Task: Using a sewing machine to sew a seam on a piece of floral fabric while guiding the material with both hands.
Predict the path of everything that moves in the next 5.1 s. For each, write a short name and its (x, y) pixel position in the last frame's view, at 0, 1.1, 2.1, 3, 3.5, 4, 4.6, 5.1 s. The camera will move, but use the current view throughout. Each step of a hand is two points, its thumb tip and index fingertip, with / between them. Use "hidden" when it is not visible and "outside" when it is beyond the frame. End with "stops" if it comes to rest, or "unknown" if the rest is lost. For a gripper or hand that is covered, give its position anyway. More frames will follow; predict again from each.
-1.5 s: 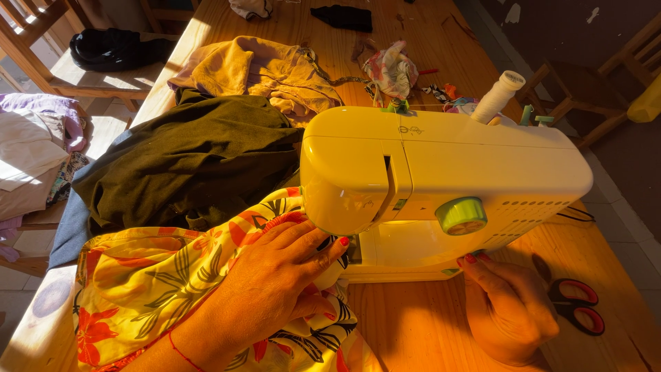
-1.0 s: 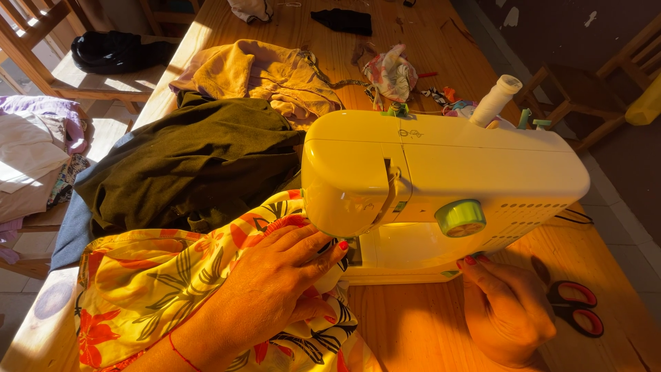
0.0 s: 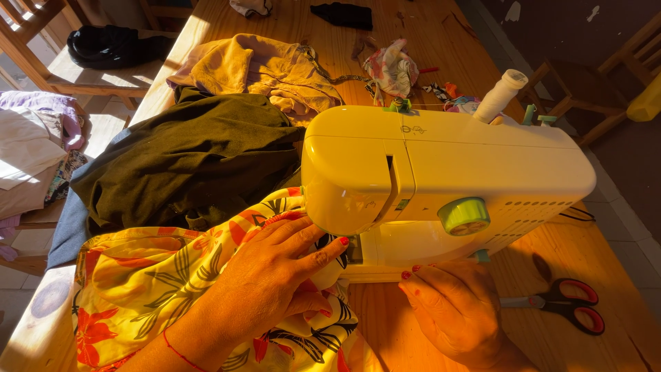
yellow floral fabric: (191, 281) (227, 284) (191, 294) (199, 291) (196, 283) stops
left hand: (330, 313)/(347, 242) (320, 334)/(277, 288) (316, 325)/(302, 327) (348, 322)/(331, 304) (314, 280)/(338, 247) (318, 299)/(346, 245) (315, 294)/(346, 243) (308, 296)/(345, 242)
right hand: (408, 284)/(408, 280) (358, 285)/(352, 272) (338, 264)/(332, 249) (365, 288)/(349, 267) (368, 286)/(351, 275) stops

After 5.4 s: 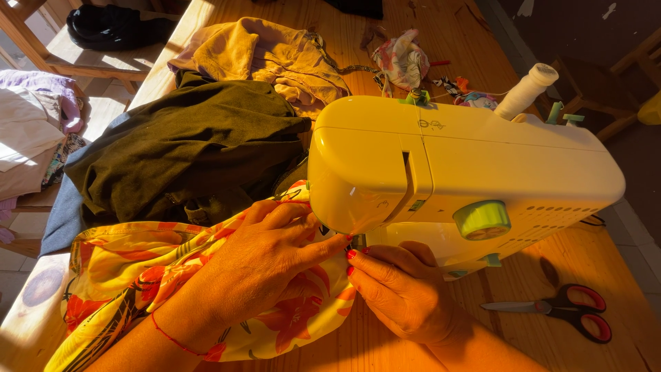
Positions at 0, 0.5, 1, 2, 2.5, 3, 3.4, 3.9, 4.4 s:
left hand: (309, 292)/(347, 242) (314, 303)/(353, 243) (303, 305)/(347, 244) (306, 295)/(352, 238) (316, 308)/(352, 241) (323, 305)/(355, 243) (310, 300)/(354, 240) (308, 293)/(350, 240) (319, 304)/(354, 242)
right hand: (369, 287)/(352, 273) (369, 287)/(352, 274) (367, 284)/(353, 273) (364, 277)/(354, 270) (370, 285)/(354, 275) (368, 285)/(356, 276) (367, 284)/(356, 274) (350, 286)/(351, 275) (356, 289)/(352, 279)

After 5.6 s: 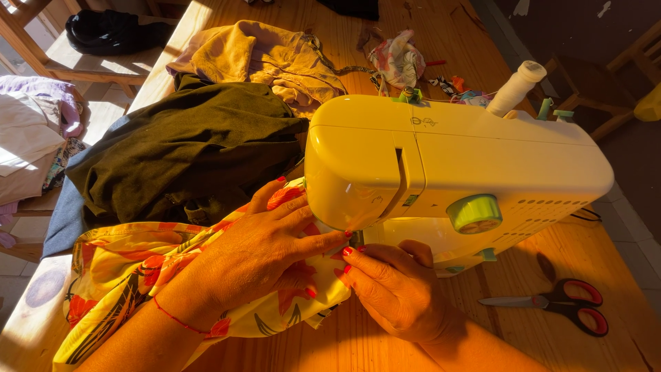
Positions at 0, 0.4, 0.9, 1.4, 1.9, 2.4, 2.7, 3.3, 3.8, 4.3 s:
yellow floral fabric: (186, 267) (193, 266) (190, 265) (188, 266) (232, 277) (240, 279) (239, 278) (238, 275) stops
left hand: (313, 288)/(349, 238) (320, 301)/(353, 235) (311, 283)/(353, 238) (306, 279)/(348, 237) (304, 178)/(326, 177) (309, 189)/(318, 191) (309, 188)/(319, 190) (314, 187)/(320, 183) (316, 185)/(326, 178) (306, 175)/(329, 168)

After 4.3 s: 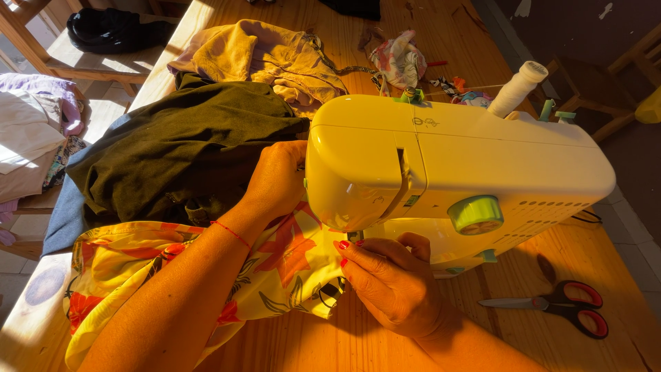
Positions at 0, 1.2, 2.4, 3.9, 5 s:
yellow floral fabric: (238, 272) (231, 256) (226, 280) (232, 279) (236, 277)
left hand: (307, 175)/(329, 169) (171, 178)/(176, 171) (343, 363)/outside (308, 199)/(332, 188) (316, 192)/(313, 192)
right hand: (359, 278)/(344, 265) (348, 260)/(346, 263) (356, 261)/(347, 261) (363, 291)/(343, 279) (366, 291)/(344, 283)

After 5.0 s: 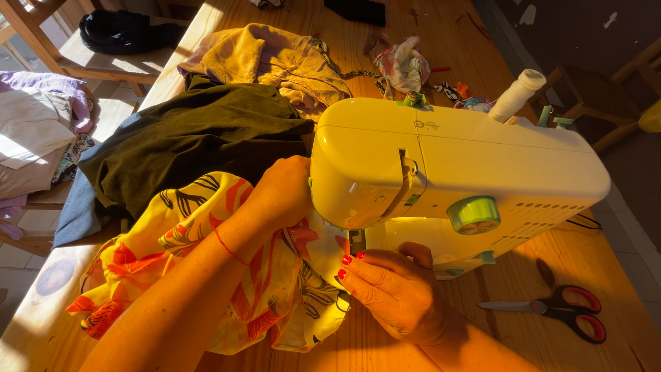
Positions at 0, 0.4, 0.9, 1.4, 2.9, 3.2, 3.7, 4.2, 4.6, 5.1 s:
yellow floral fabric: (240, 271) (248, 268) (246, 268) (247, 268) (246, 265) (247, 262) (248, 258) stops
left hand: (319, 190)/(316, 191) (316, 187)/(312, 192) (323, 182)/(313, 188) (325, 180)/(313, 185) (319, 178)/(307, 179) (318, 175)/(309, 177) (318, 169)/(313, 170) (316, 165)/(313, 165) (314, 162)/(314, 161) (314, 157)/(316, 155)
right hand: (366, 286)/(344, 278) (363, 285)/(345, 277) (364, 285)/(345, 274) (367, 285)/(346, 271) (363, 272)/(344, 263) stops

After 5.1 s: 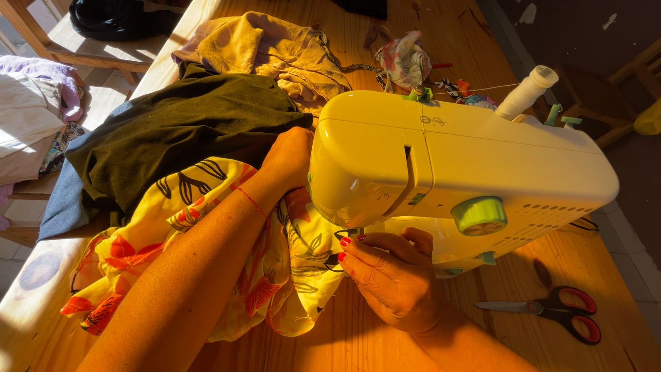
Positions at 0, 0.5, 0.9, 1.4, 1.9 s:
yellow floral fabric: (245, 250) (245, 249) (213, 237) (217, 247) (226, 252)
left hand: (313, 150)/(315, 148) (309, 148)/(316, 145) (300, 276)/(288, 268) (309, 309)/(306, 307) (337, 359)/(327, 360)
right hand: (359, 268)/(342, 260) (358, 269)/(341, 261) (352, 267)/(338, 261) (345, 266)/(342, 264) (362, 289)/(344, 276)

